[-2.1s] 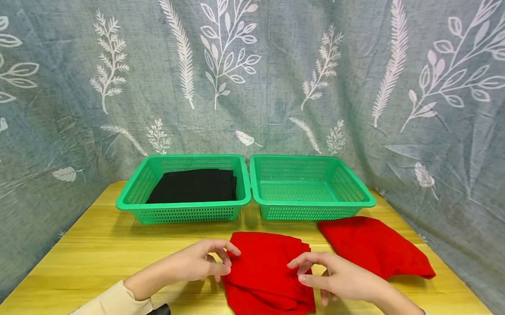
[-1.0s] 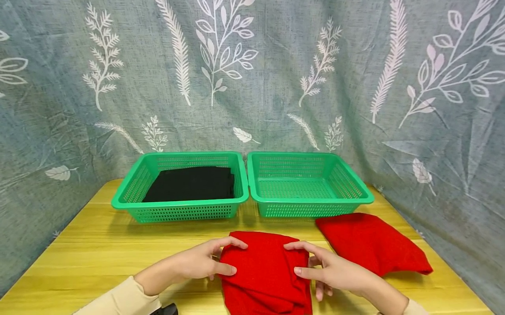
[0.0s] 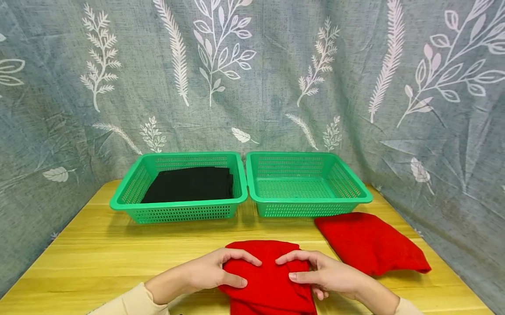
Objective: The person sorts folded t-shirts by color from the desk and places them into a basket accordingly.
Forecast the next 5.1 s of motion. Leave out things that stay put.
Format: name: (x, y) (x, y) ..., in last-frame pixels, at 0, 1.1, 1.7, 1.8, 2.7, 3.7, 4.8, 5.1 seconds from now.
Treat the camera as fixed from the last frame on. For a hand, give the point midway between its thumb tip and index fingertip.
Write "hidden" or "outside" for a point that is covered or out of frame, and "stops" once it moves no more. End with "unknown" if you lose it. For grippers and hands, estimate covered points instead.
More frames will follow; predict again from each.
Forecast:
folded red t-shirt: (267, 277) (274, 265) (277, 256) (279, 251) (289, 197) (299, 178) (303, 170) (301, 171)
left hand: (261, 269) (261, 256) (264, 242) (266, 238) (275, 186) (284, 169) stops
right hand: (289, 267) (299, 252) (305, 239) (307, 234) (316, 185) (320, 163) stops

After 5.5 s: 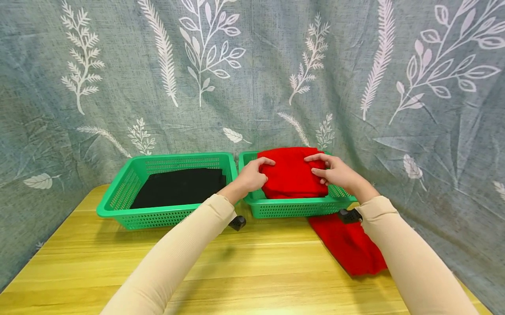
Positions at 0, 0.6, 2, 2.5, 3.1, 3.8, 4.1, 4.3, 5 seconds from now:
folded red t-shirt: (292, 174) (291, 187) stops
folded red t-shirt: (353, 243) (353, 243) (353, 243) (353, 243) (353, 243) (360, 258) (352, 264) (342, 268) (291, 277)
left hand: (275, 171) (280, 177) (315, 219) (325, 244) (329, 253) (325, 253) (317, 256) (308, 258) (266, 263)
right hand: (311, 166) (319, 171) (356, 195) (377, 215) (379, 225) (366, 235) (358, 238) (351, 240) (321, 255)

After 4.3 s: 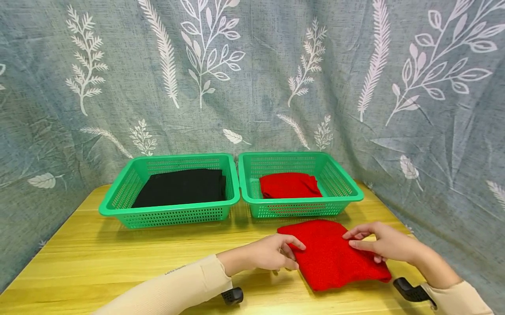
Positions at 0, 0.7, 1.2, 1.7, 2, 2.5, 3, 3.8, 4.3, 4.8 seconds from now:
folded red t-shirt: (331, 254) (291, 265) (258, 270) (247, 272) (247, 272) (244, 273) (246, 273) (256, 258) (265, 247) (275, 224)
left hand: (306, 256) (265, 260) (234, 265) (221, 267) (221, 265) (235, 268) (242, 270) (243, 249) (246, 237) (256, 216)
right hand: (348, 239) (319, 253) (296, 268) (289, 268) (289, 267) (280, 266) (271, 267) (286, 250) (293, 236) (303, 216)

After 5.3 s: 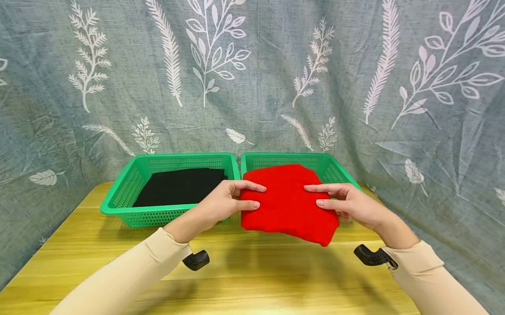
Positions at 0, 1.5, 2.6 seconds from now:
folded red t-shirt: (286, 202) (298, 175) (294, 188)
left hand: (268, 196) (279, 171) (274, 177)
right hand: (314, 195) (320, 166) (323, 171)

